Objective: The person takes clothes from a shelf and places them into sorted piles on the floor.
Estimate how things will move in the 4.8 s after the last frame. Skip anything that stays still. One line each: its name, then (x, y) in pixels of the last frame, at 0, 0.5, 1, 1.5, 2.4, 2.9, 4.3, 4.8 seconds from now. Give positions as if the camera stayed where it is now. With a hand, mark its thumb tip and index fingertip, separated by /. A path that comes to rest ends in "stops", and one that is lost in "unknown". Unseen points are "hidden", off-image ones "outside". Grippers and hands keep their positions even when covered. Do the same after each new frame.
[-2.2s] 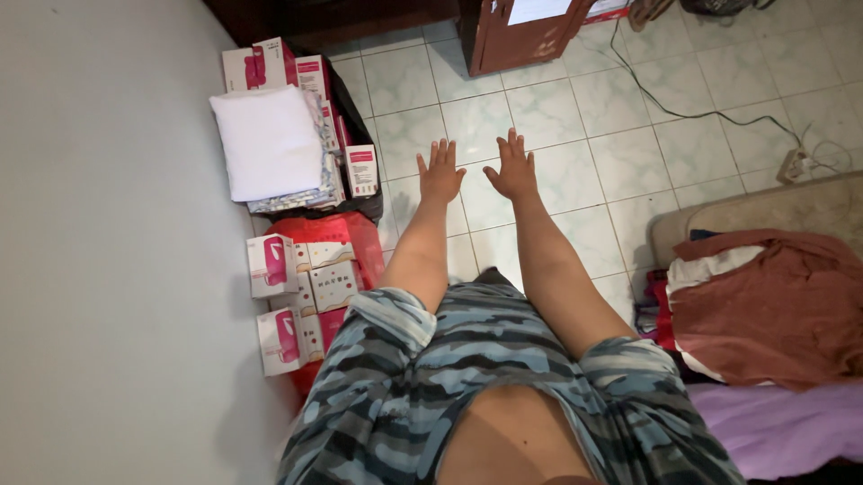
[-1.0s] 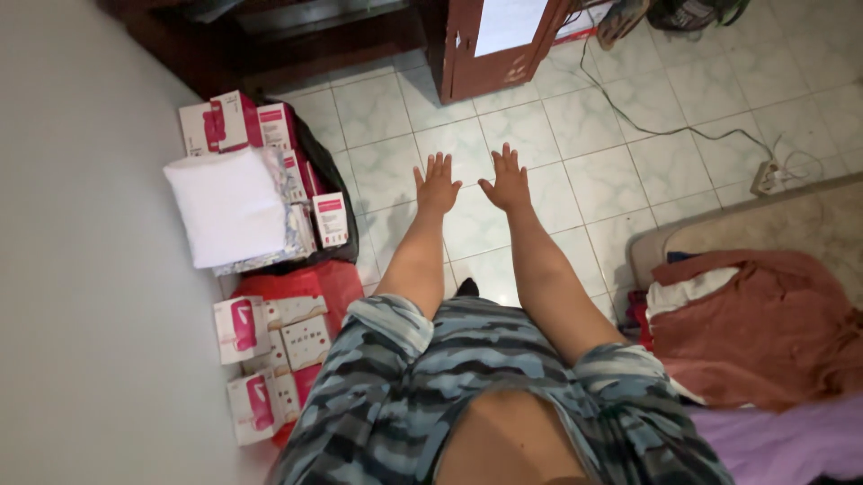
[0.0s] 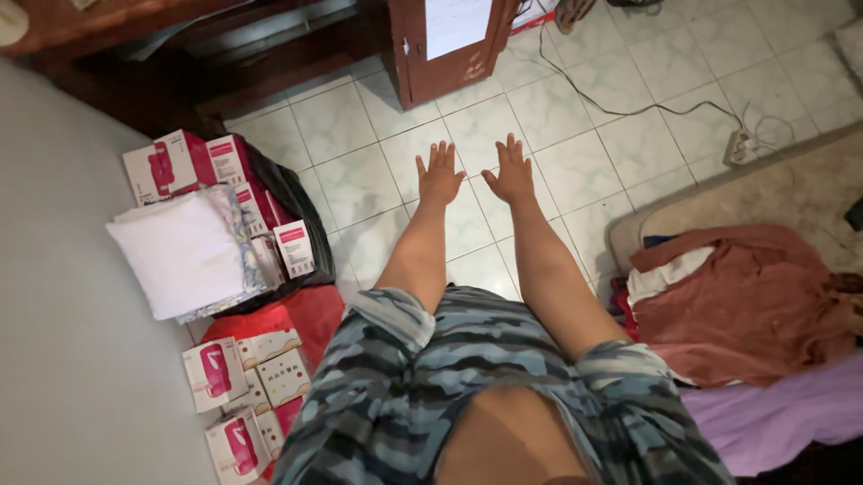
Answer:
left hand: (463, 172)/(450, 141) (501, 150)/(494, 115) (521, 128)/(521, 91) (536, 121)/(540, 86) (558, 133)/(568, 101) (580, 132)/(591, 100) (639, 124)/(649, 93) (652, 125)/(662, 95)
right hand: (482, 172)/(499, 139) (519, 154)/(543, 123) (539, 134)/(567, 107) (553, 130)/(583, 108) (573, 144)/(607, 128) (595, 143)/(629, 128) (652, 137)/(687, 121) (664, 139)/(699, 124)

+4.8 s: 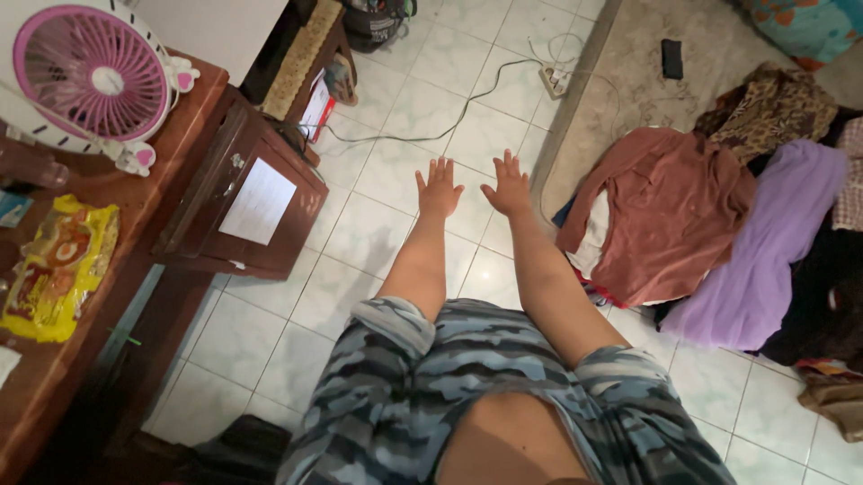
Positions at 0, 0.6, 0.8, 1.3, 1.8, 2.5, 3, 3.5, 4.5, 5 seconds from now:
left hand: (462, 186)/(449, 157) (468, 142)/(460, 110) (471, 134)/(464, 103) (473, 120)/(469, 88) (473, 113)/(471, 82) (486, 102)/(483, 72) (513, 79)/(508, 47) (518, 70)/(512, 39) (528, 41)/(523, 8) (526, 10)/outside
right hand: (481, 187)/(495, 155) (486, 147)/(505, 118) (488, 139)/(509, 112) (490, 126)/(514, 100) (491, 119)/(515, 93) (503, 107)/(526, 82) (529, 84)/(551, 59) (536, 74)/(557, 48) (544, 46)/(567, 19) (540, 15)/outside

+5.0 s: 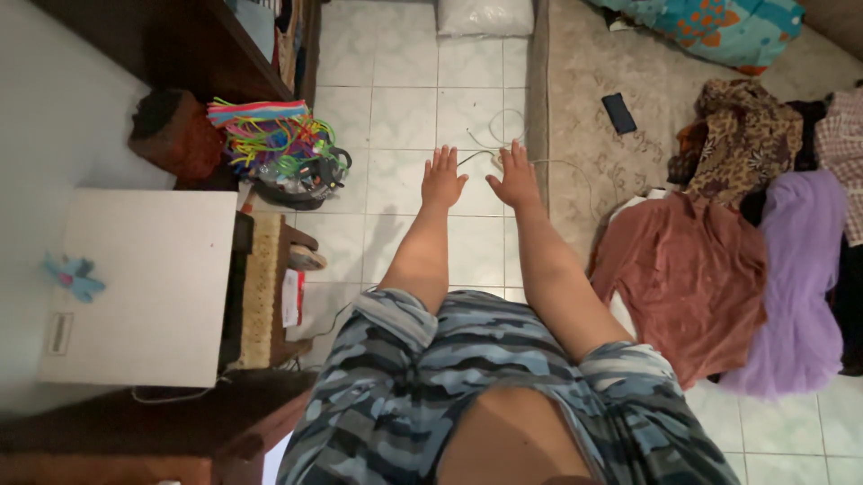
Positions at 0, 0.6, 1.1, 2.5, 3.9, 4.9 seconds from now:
left hand: (468, 176)/(454, 144) (458, 169)/(444, 139) (458, 167)/(445, 137) (491, 106)/(475, 79) (478, 94)/(461, 66) (446, 66)/(429, 40)
right hand: (486, 179)/(502, 147) (476, 171)/(493, 140) (476, 168)/(494, 138) (507, 104)/(520, 74) (495, 91)/(506, 61) (463, 62)/(475, 32)

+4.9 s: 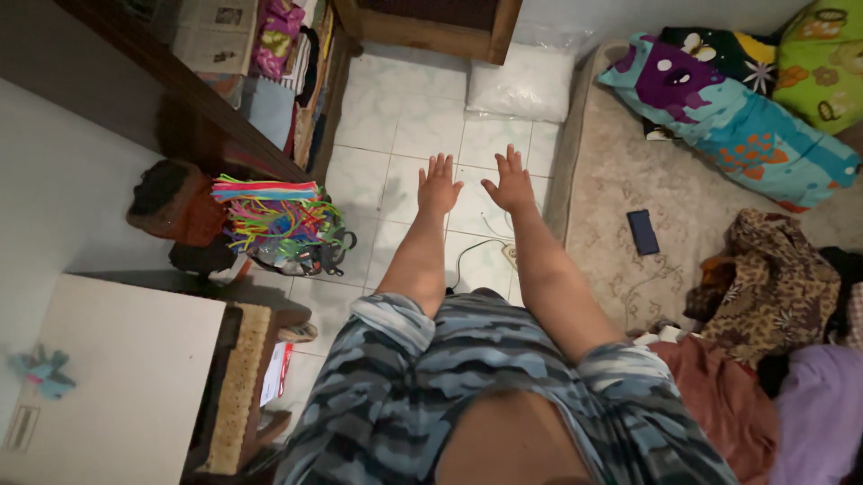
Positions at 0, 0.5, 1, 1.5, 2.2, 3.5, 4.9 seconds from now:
left hand: (462, 182)/(449, 152) (465, 172)/(450, 143) (476, 156)/(460, 128) (481, 153)/(465, 124) (487, 128)/(474, 98) (458, 63)/(447, 32) (463, 30)/outside
right hand: (481, 182)/(498, 151) (483, 170)/(498, 139) (493, 153)/(507, 121) (500, 149)/(513, 117) (507, 126)/(523, 94) (476, 60)/(495, 30) (483, 23)/outside

